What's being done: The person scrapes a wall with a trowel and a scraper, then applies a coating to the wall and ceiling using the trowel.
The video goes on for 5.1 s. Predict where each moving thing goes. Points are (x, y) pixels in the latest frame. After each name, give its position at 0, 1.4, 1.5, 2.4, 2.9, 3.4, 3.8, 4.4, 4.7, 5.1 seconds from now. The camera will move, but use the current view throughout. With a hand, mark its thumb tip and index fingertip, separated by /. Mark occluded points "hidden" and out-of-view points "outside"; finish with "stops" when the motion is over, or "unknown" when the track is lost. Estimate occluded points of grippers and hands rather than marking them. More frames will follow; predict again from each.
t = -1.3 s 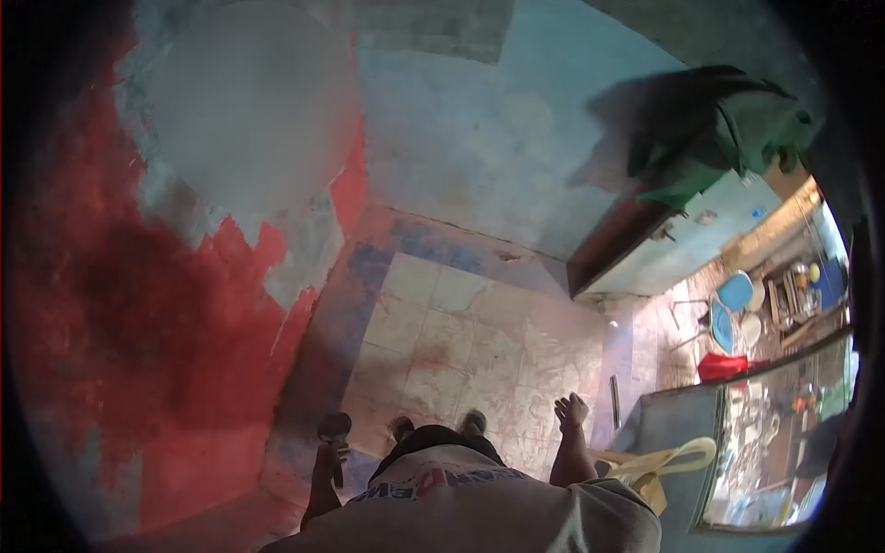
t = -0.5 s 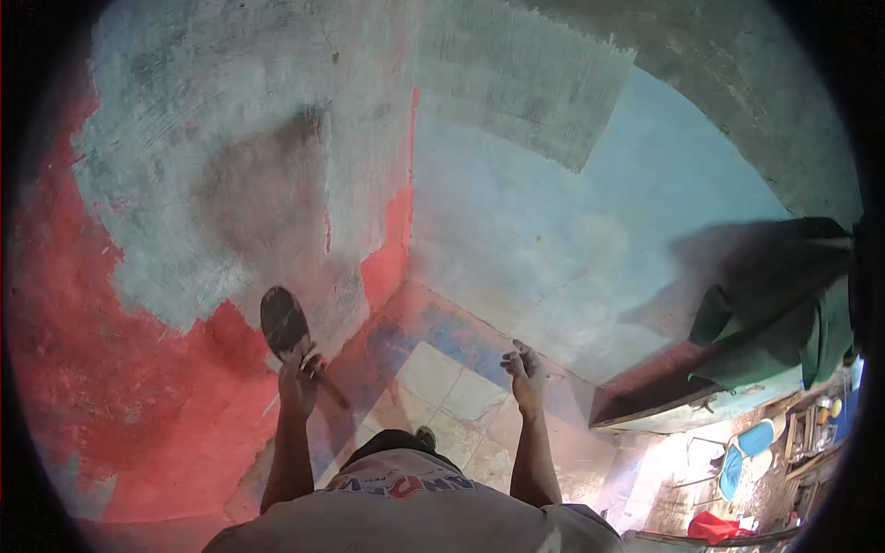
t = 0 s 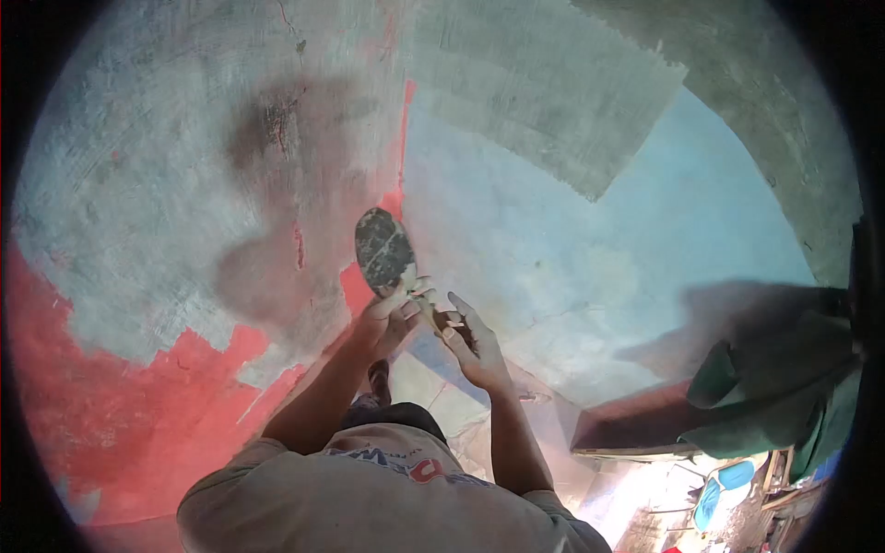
oval metal trowel with wooden handle: (390, 265) (413, 195) (424, 207) (411, 200) (400, 196) (396, 194) (389, 189) (405, 193) (411, 198) (394, 189)
left hand: (399, 284)/(415, 273) (421, 206)/(398, 175) (428, 218)/(407, 185) (418, 217)/(397, 183) (407, 210)/(386, 177) (401, 208)/(382, 175) (398, 204)/(376, 172) (412, 208)/(390, 176) (419, 214)/(395, 179) (401, 205)/(380, 172)
right hand: (446, 331)/(453, 295) (441, 235)/(440, 219) (449, 247)/(449, 231) (436, 239)/(437, 224) (426, 233)/(427, 219) (421, 229)/(422, 216) (414, 222)/(415, 210) (430, 227)/(430, 212) (439, 237)/(438, 220) (420, 224)/(418, 208)

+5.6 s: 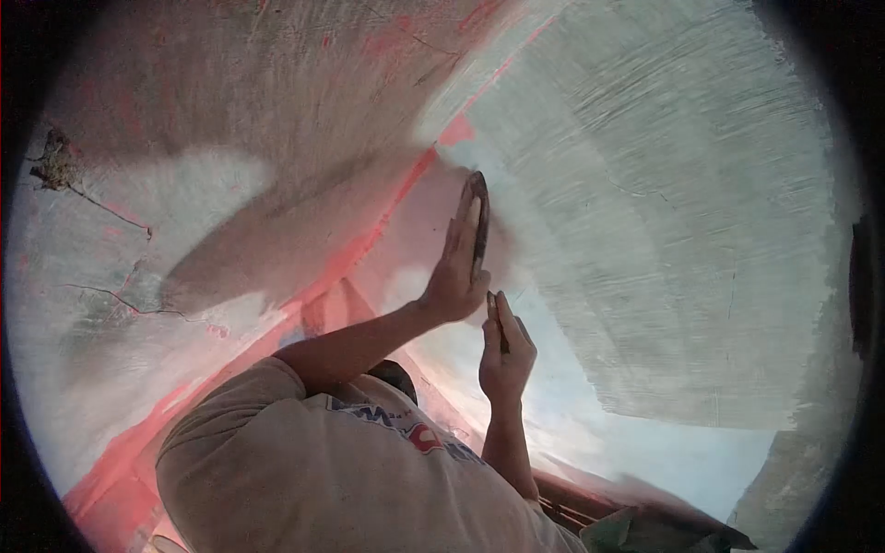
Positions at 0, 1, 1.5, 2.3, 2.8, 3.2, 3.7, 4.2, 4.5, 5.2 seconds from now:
oval metal trowel with wooden handle: (480, 241) (451, 196) (448, 196) (451, 198) (489, 247) (456, 199) (476, 233) (498, 264) (473, 216) (492, 238)
left hand: (479, 267)/(473, 197) (448, 223)/(445, 154) (445, 218)/(444, 151) (448, 215)/(447, 148) (489, 272)/(489, 201) (459, 219)/(455, 150) (476, 255)/(472, 188) (496, 287)/(495, 218) (475, 238)/(473, 170) (502, 257)/(489, 191)
right hand: (491, 321)/(499, 293) (465, 280)/(472, 251) (467, 277)/(472, 249) (468, 278)/(475, 250) (500, 330)/(508, 303) (475, 281)/(483, 253) (493, 312)/(499, 286) (505, 341)/(514, 317) (489, 297)/(497, 270) (502, 323)/(505, 293)

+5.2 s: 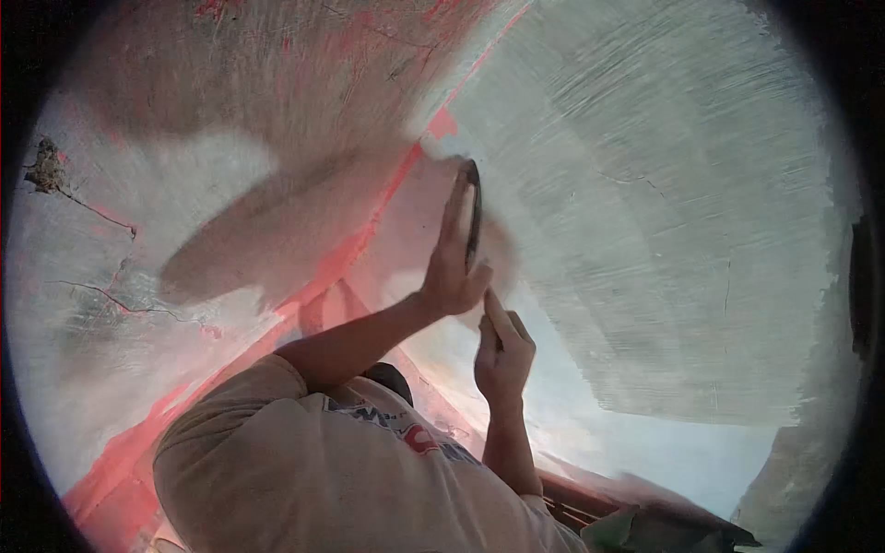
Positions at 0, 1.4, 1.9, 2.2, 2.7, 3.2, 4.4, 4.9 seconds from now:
oval metal trowel with wooden handle: (474, 232) (478, 251) (478, 244) (451, 211) (483, 252) (436, 190) (456, 211) (484, 248)
left hand: (484, 251)/(468, 184) (481, 278)/(473, 202) (481, 272)/(472, 196) (455, 240)/(443, 162) (488, 278)/(475, 200) (440, 218)/(431, 142) (456, 239)/(447, 165) (490, 272)/(472, 195)
right hand: (488, 319)/(490, 288) (489, 336)/(491, 308) (491, 332)/(493, 303) (467, 297)/(468, 265) (488, 332)/(492, 306) (455, 279)/(458, 248) (471, 296)/(474, 267) (494, 329)/(498, 304)

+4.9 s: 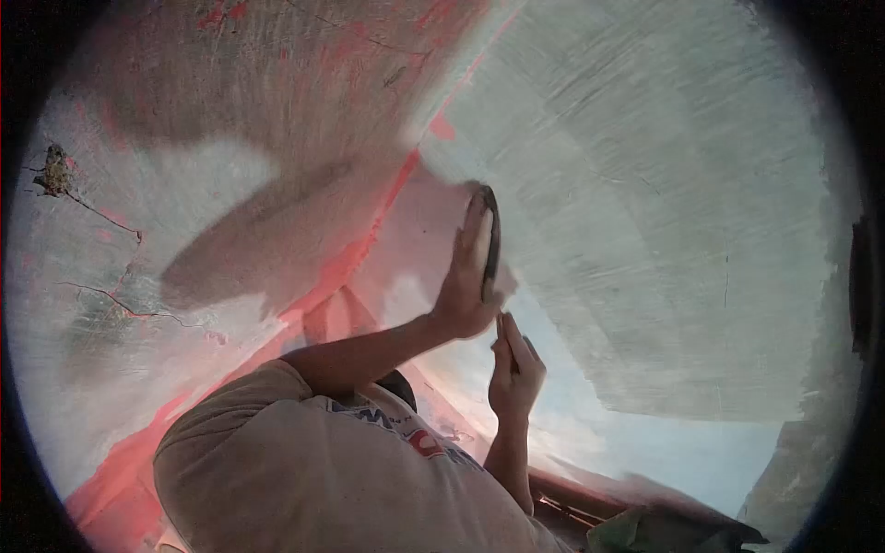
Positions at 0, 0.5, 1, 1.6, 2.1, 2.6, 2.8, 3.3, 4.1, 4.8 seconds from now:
oval metal trowel with wooden handle: (492, 259) (446, 187) (469, 219) (490, 259) (460, 200) (469, 198) (451, 184) (479, 223) (462, 197) (456, 198)
left hand: (497, 282)/(480, 206) (448, 219)/(436, 143) (471, 243)/(460, 169) (490, 284)/(480, 204) (469, 228)/(453, 148) (473, 230)/(459, 149) (457, 218)/(448, 133) (486, 252)/(473, 170) (463, 225)/(447, 146) (461, 226)/(444, 148)
right hand: (501, 340)/(505, 314) (465, 280)/(466, 250) (483, 306)/(487, 277) (497, 340)/(502, 314) (478, 291)/(481, 261) (487, 287)/(490, 258) (471, 274)/(473, 244) (493, 311)/(495, 282) (482, 280)/(482, 252) (475, 282)/(479, 254)

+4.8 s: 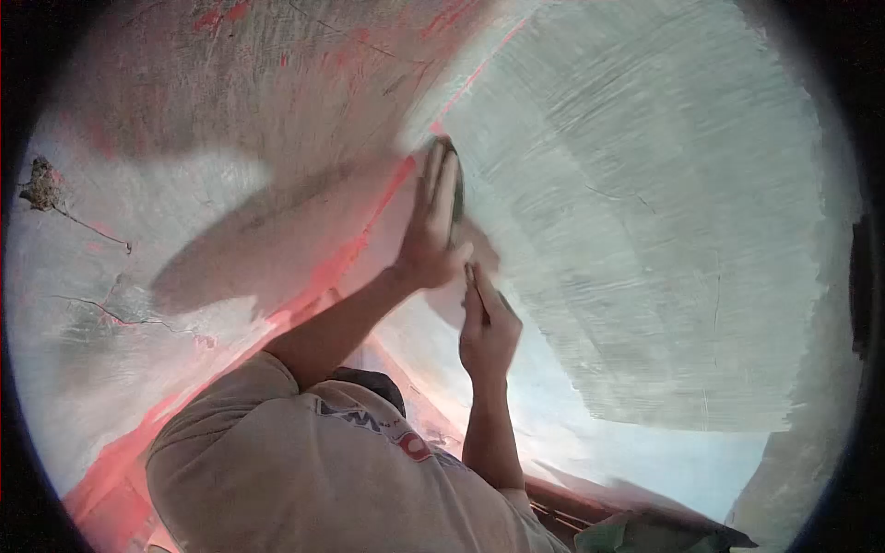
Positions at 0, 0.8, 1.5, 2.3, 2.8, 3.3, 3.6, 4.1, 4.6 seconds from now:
oval metal trowel with wooden handle: (456, 207) (447, 199) (447, 197) (454, 198) (455, 203) (497, 264) (449, 190) (498, 245) (504, 244)
left hand: (460, 236)/(447, 156) (456, 217)/(438, 144) (454, 224)/(437, 148) (461, 226)/(449, 147) (455, 232)/(449, 154) (501, 292)/(488, 217) (454, 215)/(444, 136) (499, 274)/(493, 191) (506, 278)/(500, 194)
right hand: (472, 292)/(477, 264) (468, 282)/(473, 255) (471, 283)/(472, 254) (473, 291)/(474, 264) (470, 293)/(470, 262) (499, 347)/(503, 320) (469, 277)/(470, 250) (507, 334)/(510, 307) (509, 336)/(514, 306)

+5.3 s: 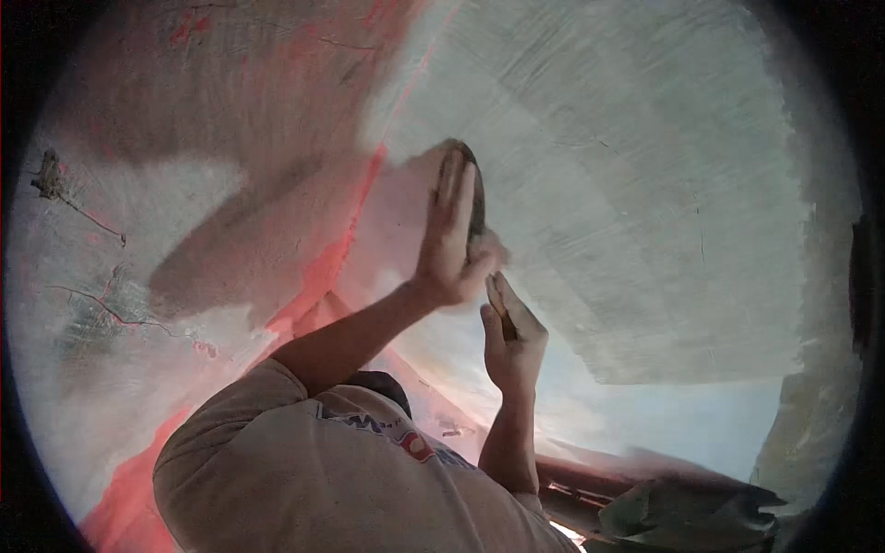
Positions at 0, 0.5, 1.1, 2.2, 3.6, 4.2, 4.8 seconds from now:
oval metal trowel with wooden handle: (474, 214) (432, 166) (444, 178) (472, 219) (422, 165) (641, 275) (674, 327)
left hand: (482, 244)/(465, 164) (442, 192)/(424, 116) (451, 203)/(434, 127) (476, 242)/(454, 165) (428, 191)/(406, 115) (476, 163)/(456, 105) (478, 189)/(463, 139)
right hand: (492, 303)/(499, 273) (454, 252)/(456, 220) (461, 263)/(463, 233) (484, 300)/(488, 271) (448, 258)/(446, 221) (582, 352)/(603, 331) (603, 381)/(607, 366)

